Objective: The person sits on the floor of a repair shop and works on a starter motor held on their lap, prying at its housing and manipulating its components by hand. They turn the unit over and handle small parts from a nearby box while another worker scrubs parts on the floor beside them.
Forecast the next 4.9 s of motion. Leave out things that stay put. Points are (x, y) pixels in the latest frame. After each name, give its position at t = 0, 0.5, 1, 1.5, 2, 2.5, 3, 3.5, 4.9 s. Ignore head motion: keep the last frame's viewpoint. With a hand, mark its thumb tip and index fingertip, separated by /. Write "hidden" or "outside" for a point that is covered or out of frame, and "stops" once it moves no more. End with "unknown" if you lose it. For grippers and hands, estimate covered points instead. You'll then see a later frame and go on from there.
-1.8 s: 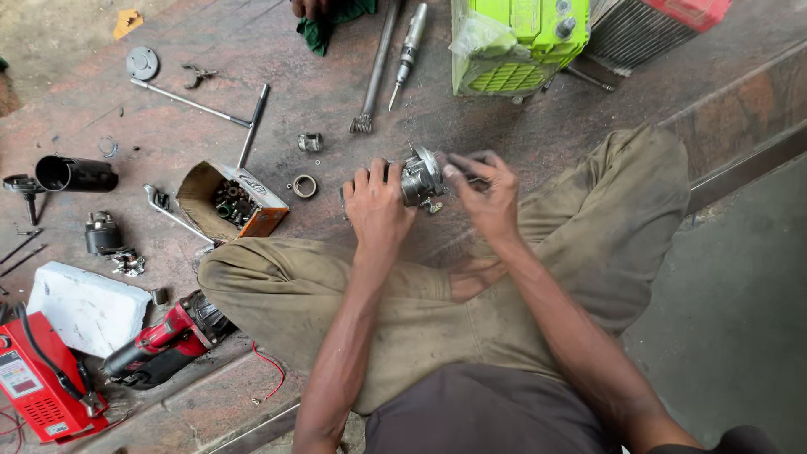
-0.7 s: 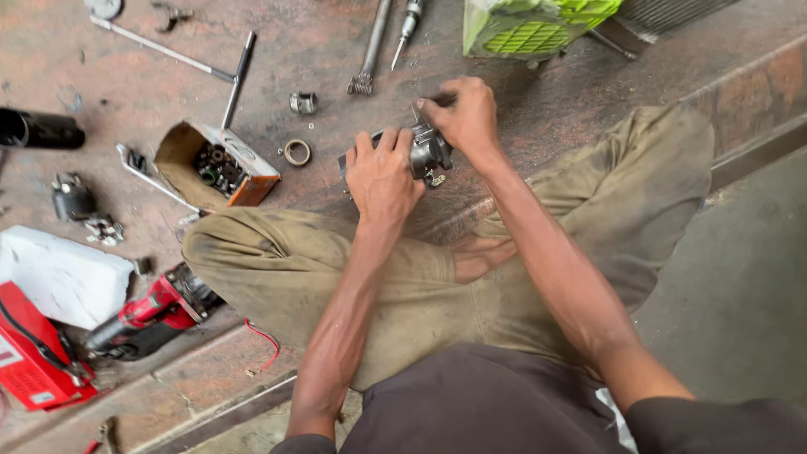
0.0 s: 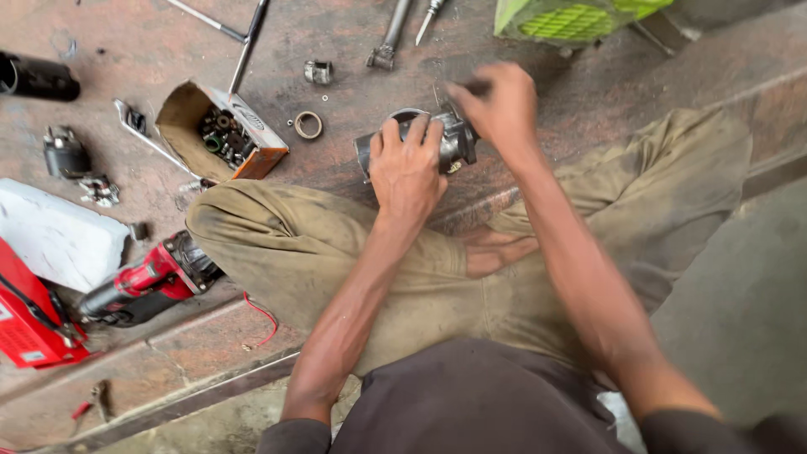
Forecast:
black and silver starter motor: (417, 146) (418, 146) (418, 133) (415, 120) (414, 113) (422, 127) (417, 135) (417, 147) (406, 131)
dark piece of sandpaper: (474, 90) (475, 102) (489, 139) (480, 123) (480, 105) (494, 115) (477, 95) (486, 116) (457, 95)
left hand: (434, 169)/(437, 124) (430, 174)/(431, 123) (425, 160)/(422, 108) (414, 138)/(421, 95) (417, 129)/(420, 87) (421, 152)/(424, 102) (425, 153)/(425, 109) (428, 173)/(431, 128) (429, 179)/(427, 90)
right hand: (449, 94)/(471, 89) (454, 102)/(475, 94) (465, 117)/(470, 106) (465, 108)/(471, 100) (465, 109)/(473, 105) (461, 100)/(474, 95) (462, 102)/(476, 99) (466, 116)/(483, 110) (447, 101)/(451, 89)

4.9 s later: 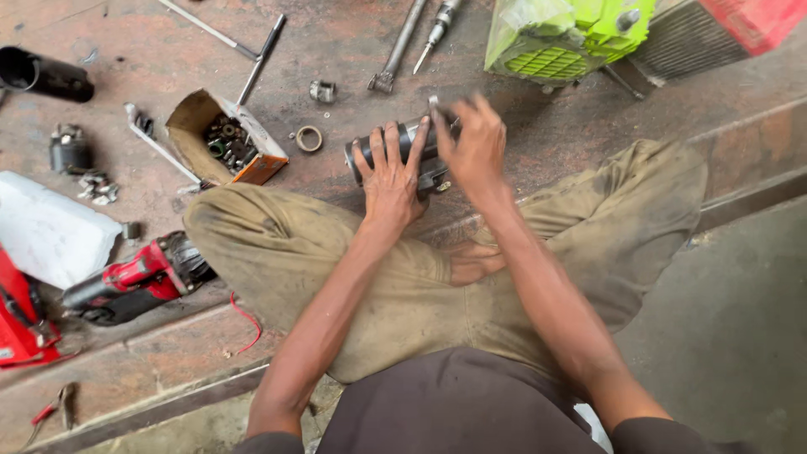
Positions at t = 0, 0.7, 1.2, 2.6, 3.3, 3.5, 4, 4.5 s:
black and silver starter motor: (402, 151) (410, 155) (416, 149) (431, 148) stops
dark piece of sandpaper: (450, 121) (457, 117) hidden hidden hidden hidden hidden (491, 134)
left hand: (422, 198)/(424, 116) (433, 203)/(428, 122) (445, 192)/(413, 121) (434, 179)/(410, 111) (435, 172)/(404, 102) (431, 168)/(418, 112) (441, 173)/(424, 121) (450, 171)/(423, 116)
right hand: (441, 125)/(445, 116) (443, 120)/(445, 109) (442, 128)/(445, 118) (446, 162)/(440, 130) (445, 159)/(444, 122) (446, 162)/(448, 123) (453, 149)/(453, 113) (483, 154)/(481, 135)

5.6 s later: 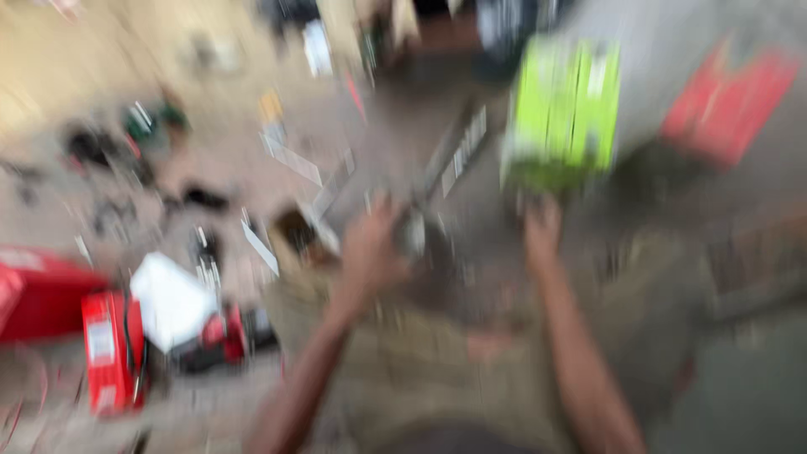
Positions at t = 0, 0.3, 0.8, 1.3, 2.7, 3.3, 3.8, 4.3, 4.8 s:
black and silver starter motor: (410, 233) (436, 254) (428, 257) stops
dark piece of sandpaper: (515, 232) (518, 232) (479, 260) (469, 250) (466, 276) (464, 267) (464, 269) (461, 273) (463, 279)
left hand: (422, 264)/(407, 202) (439, 267)/(435, 228) (436, 297)/(412, 227) (460, 283)/(431, 224) (446, 282)/(429, 238) stops
right hand: (528, 200)/(542, 185) (497, 247)/(527, 212) (469, 268)/(470, 253) (464, 272)/(458, 248) (454, 265)/(456, 256) (457, 270)/(458, 260) (458, 269)/(459, 261) (454, 269)/(453, 256) (452, 267)/(453, 259)

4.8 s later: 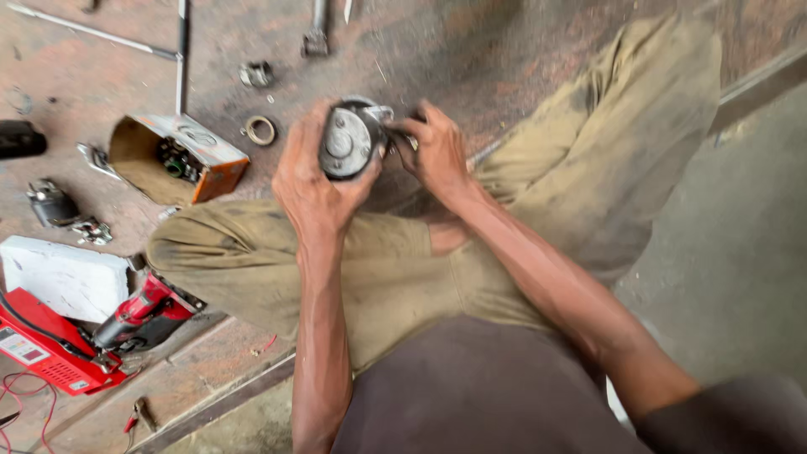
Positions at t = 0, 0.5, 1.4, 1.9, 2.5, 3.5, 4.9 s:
black and silver starter motor: (352, 139) (346, 139) (346, 140) (342, 136) (341, 138) (330, 134) (329, 140)
dark piece of sandpaper: (402, 135) (400, 130) (399, 131) (395, 129) (393, 127) (391, 103) (368, 110)
left hand: (375, 153)/(329, 103) (371, 149)/(325, 99) (375, 151)/(328, 100) (371, 150)/(318, 99) (370, 150)/(310, 103) (364, 117)/(285, 93) (350, 123)/(301, 108)
right hand: (386, 124)/(383, 112) (390, 128)/(392, 109) (382, 124)/(380, 113) (381, 120)/(379, 108) (375, 115)/(373, 105) (376, 98)/(378, 85) (357, 110)/(372, 104)

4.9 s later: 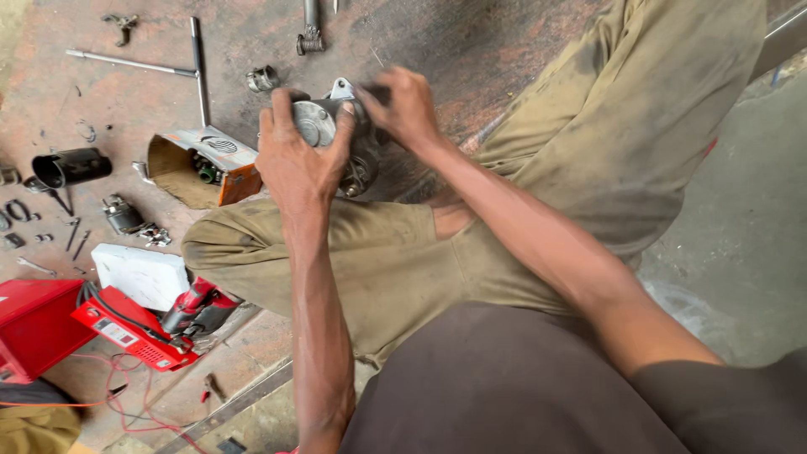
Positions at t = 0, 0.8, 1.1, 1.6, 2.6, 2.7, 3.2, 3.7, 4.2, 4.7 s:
black and silver starter motor: (329, 131) (340, 116) (337, 117) (334, 133) (333, 138) (333, 142) (330, 137) (321, 121) (322, 129) (324, 134)
dark piece of sandpaper: (375, 95) (400, 90) (405, 94) (396, 97) (396, 109) (374, 92) (371, 89) (386, 103) (377, 109) (380, 125)
left hand: (347, 112)/(299, 103) (360, 98)/(304, 81) (363, 99)/(303, 79) (349, 121)/(327, 92) (351, 130)/(323, 108) (348, 130)/(324, 107) (344, 121)/(322, 102) (330, 101)/(304, 87) (327, 114)/(304, 96) (331, 122)/(306, 105)
right hand: (363, 96)/(379, 88) (376, 87)/(381, 78) (376, 93)/(382, 82) (378, 94)/(377, 80) (366, 94)/(375, 86) (359, 95)/(370, 84) (356, 91)/(369, 80) (378, 106)/(376, 90) (391, 119)/(373, 103) (377, 127)/(374, 117)

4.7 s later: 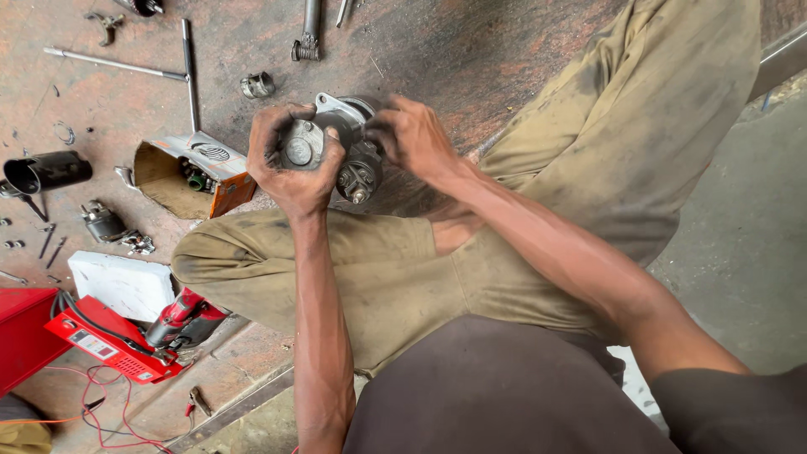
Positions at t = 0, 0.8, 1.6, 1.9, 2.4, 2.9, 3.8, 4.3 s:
black and silver starter motor: (323, 144) (324, 146) (324, 131) (322, 131) (373, 128) (399, 119) (398, 122) (405, 115)
dark piece of sandpaper: (377, 134) (383, 134) hidden hidden (407, 96) (392, 88) hidden hidden
left hand: (330, 132)/(306, 114) (333, 134)/(307, 116) (347, 140)/(311, 96) (327, 183)/(289, 106) (396, 139)/(373, 118) (423, 129)/(359, 115) (431, 135)/(360, 117) (439, 131)/(363, 108)
right hand: (374, 136)/(371, 126) (375, 133)/(373, 121) (372, 137)/(361, 161) (344, 151)/(370, 121) (397, 103)/(398, 55) (377, 107)/(361, 93) (384, 101)/(365, 101) (384, 101)/(364, 114)

